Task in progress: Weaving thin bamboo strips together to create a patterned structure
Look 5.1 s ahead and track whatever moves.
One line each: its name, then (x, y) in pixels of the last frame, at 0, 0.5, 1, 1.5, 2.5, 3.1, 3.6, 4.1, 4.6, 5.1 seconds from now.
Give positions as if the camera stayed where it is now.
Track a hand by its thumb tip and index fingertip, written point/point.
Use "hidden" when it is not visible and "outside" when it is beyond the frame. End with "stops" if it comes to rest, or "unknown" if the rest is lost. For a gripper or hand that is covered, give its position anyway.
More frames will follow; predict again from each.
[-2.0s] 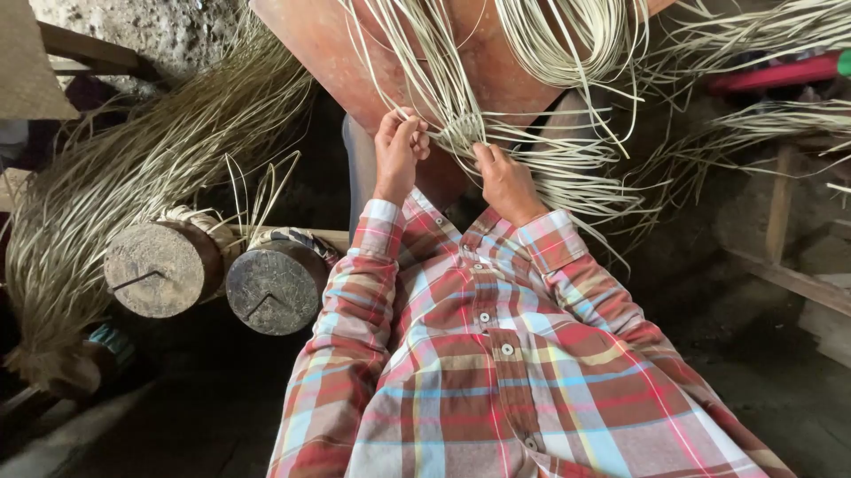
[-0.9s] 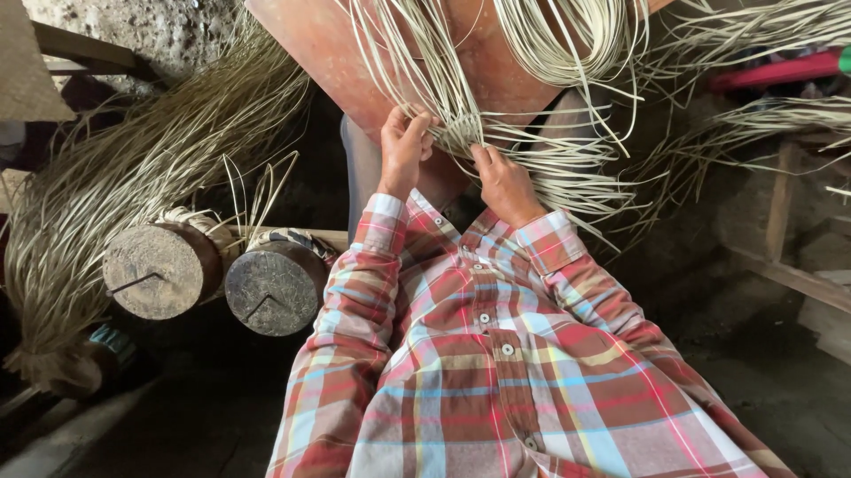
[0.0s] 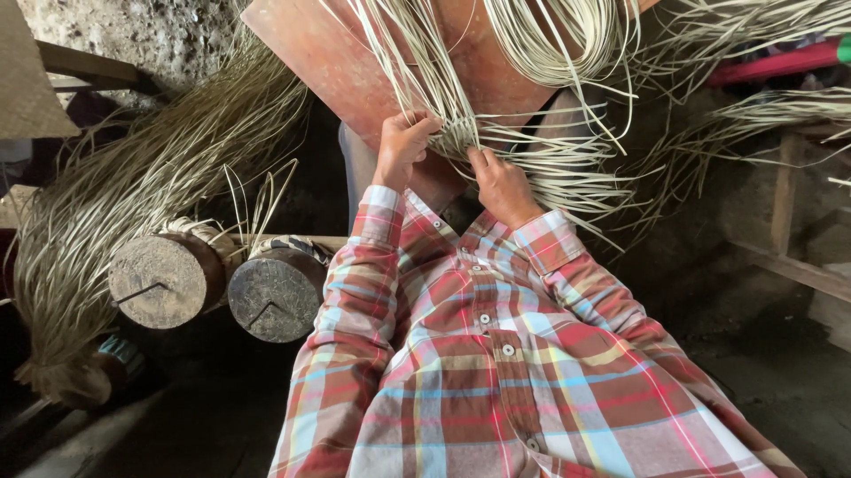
left hand: (440, 124)/(435, 123) (437, 127)/(437, 124) (441, 127)/(439, 124) (452, 129)/(458, 114) (467, 115)/(440, 98) (438, 109)/(391, 89) (375, 19)/(365, 32) (445, 151)/(435, 144) (434, 137)/(430, 152) (436, 136)/(431, 145)
right hand: (481, 170)/(472, 154) (482, 171)/(474, 155) (481, 172)/(477, 161) (478, 172)/(478, 162) (478, 172)/(473, 160) (487, 171)/(471, 155) (488, 176)/(472, 158) (484, 175)/(476, 156) (582, 234)/(572, 201) (647, 72)/(649, 70)

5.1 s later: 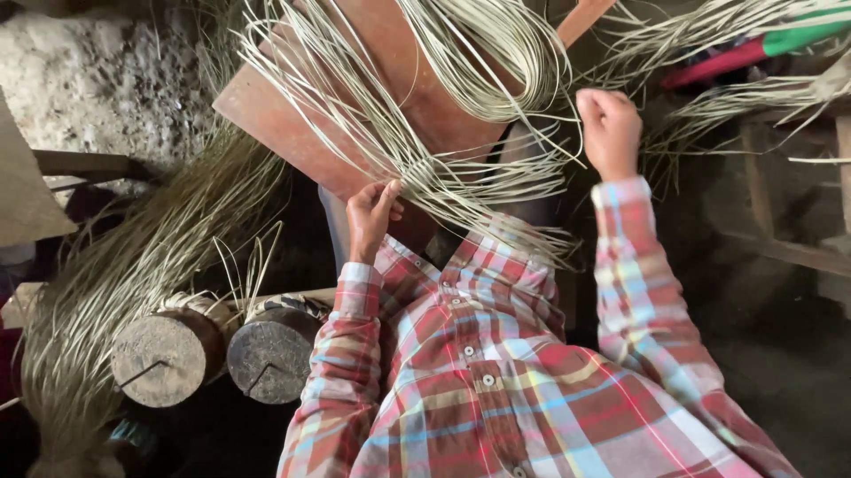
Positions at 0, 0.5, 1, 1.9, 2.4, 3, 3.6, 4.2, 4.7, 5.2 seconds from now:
single thin bamboo strip: hidden (529, 100) (554, 52) (558, 53) (561, 55) (559, 50) (557, 50) (558, 51) (557, 58) (551, 93)
left hand: (396, 183)/(395, 191) (395, 184)/(396, 193) (392, 185)/(395, 194) (389, 188)/(393, 189) (390, 186)/(392, 192) (390, 187)/(392, 193) (389, 188)/(390, 191) (388, 187)/(390, 192) (439, 151)/(436, 140) (515, 134)/(542, 108)
right hand: (577, 98)/(580, 95) (541, 103)/(546, 111) (533, 88)/(549, 81) (564, 68)/(565, 73) (535, 82)/(540, 88) (536, 90)/(532, 93) (534, 81)/(540, 87) (539, 75)/(537, 80) (536, 82)/(536, 87) (528, 123)/(523, 126)

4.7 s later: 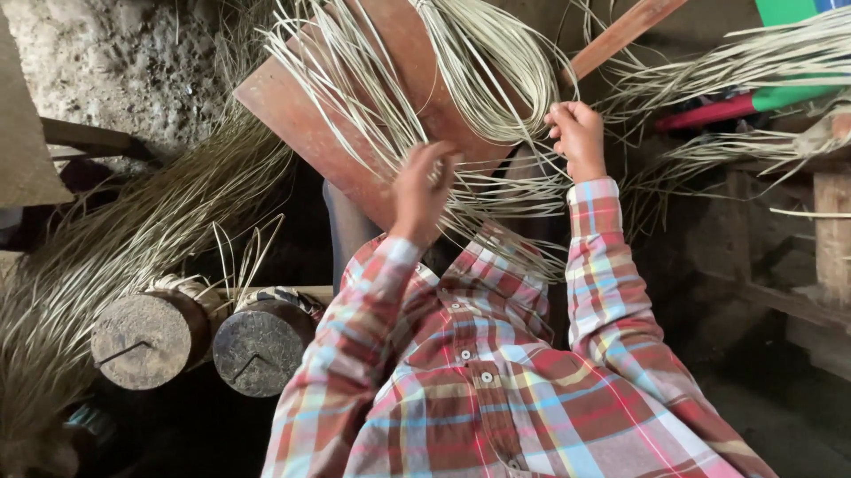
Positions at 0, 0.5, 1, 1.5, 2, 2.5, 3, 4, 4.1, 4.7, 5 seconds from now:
single thin bamboo strip: (574, 85) (565, 117) (589, 155) (725, 202) (499, 186) (488, 169) (489, 181) (479, 199) (477, 198) (469, 191) (466, 207)
left hand: (457, 158)/(456, 147) (527, 152)/(556, 130) (537, 140)/(533, 136) (530, 149)/(549, 114) (491, 202)/(493, 195) (422, 180)/(427, 171) (470, 190)/(468, 187) (461, 214)/(465, 215) (460, 214)/(464, 209) (446, 214)/(452, 212) (438, 233)/(444, 227)
right hand: (553, 105)/(551, 110) (540, 143)/(535, 145) (628, 167)/(627, 167) (781, 223)/(783, 218) (498, 204)/(494, 193) (543, 160)/(542, 164) (471, 180)/(466, 182) (467, 200)/(461, 194) (468, 193)/(466, 196) (454, 200)/(447, 190) (485, 176)/(477, 177)

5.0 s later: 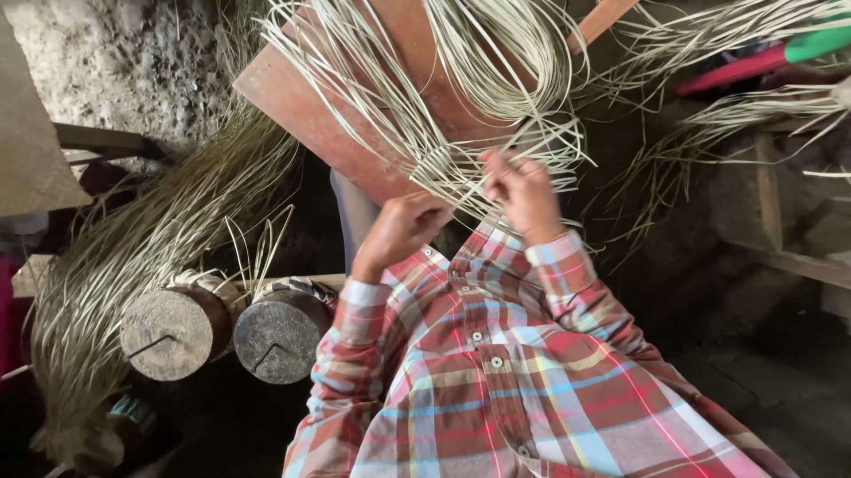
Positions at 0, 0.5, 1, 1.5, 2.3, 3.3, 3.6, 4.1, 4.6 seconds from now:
single thin bamboo strip: (472, 191) (480, 163) (485, 155) (502, 162) (494, 152) (503, 131) (470, 139) (429, 161) (400, 176)
left hand: (444, 220)/(449, 213) (343, 241)/(343, 248) (336, 237)/(343, 234) (350, 252)/(353, 249) (341, 249)/(350, 243) (364, 220)/(369, 219) (423, 178)/(429, 176) (395, 188)/(401, 180) (349, 190)/(357, 186)
right hand: (491, 158)/(482, 159) (620, 80)/(608, 82) (630, 62)/(617, 66) (650, 47)/(638, 52) (651, 45)/(640, 52) unknown

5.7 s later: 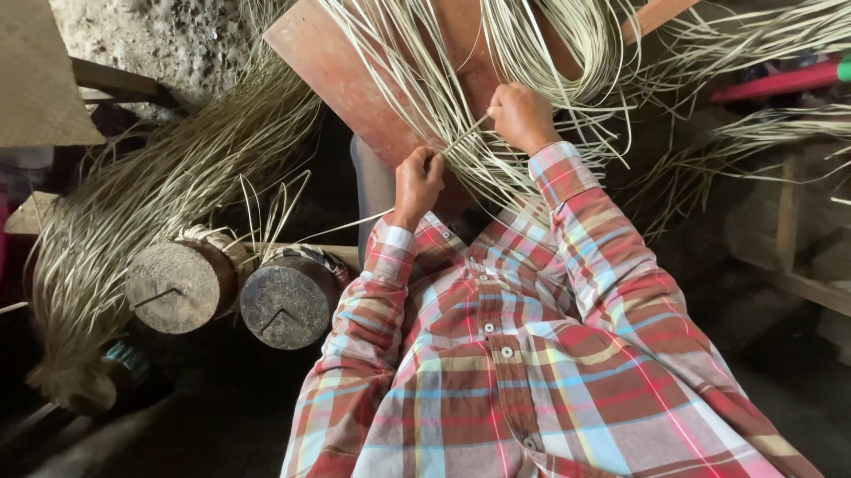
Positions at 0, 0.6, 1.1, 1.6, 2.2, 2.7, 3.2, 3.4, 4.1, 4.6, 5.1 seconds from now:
single thin bamboo strip: (455, 142) (376, 216) (376, 218) (377, 218) (379, 216) (378, 216) (380, 215) (379, 216) (379, 223) stops
right hand: (490, 110)/(498, 114) (465, 127)/(449, 107) (441, 143)/(432, 142) (434, 152)/(438, 145) (448, 167)/(452, 162) (459, 164)/(461, 167) (459, 162)/(455, 164) (461, 164)/(461, 166) (449, 149)/(447, 142) (444, 157)/(442, 148) (459, 172)/(458, 164)

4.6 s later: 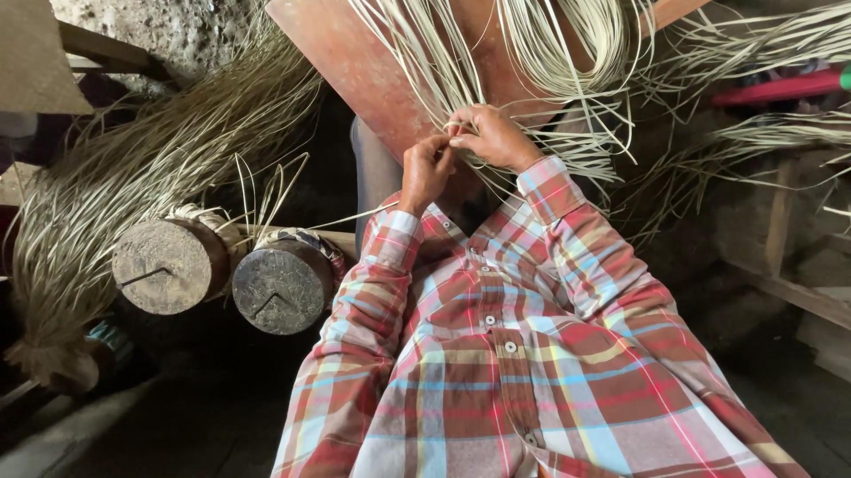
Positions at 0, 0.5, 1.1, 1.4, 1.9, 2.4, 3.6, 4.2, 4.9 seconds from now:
right hand: (450, 144)/(448, 134) (464, 160)/(464, 152) (467, 143)/(482, 153) (464, 150)/(470, 153) (447, 136)/(446, 124) (457, 136)/(457, 134) (467, 152)/(480, 148) (468, 145)/(474, 152) (450, 137)/(454, 128)

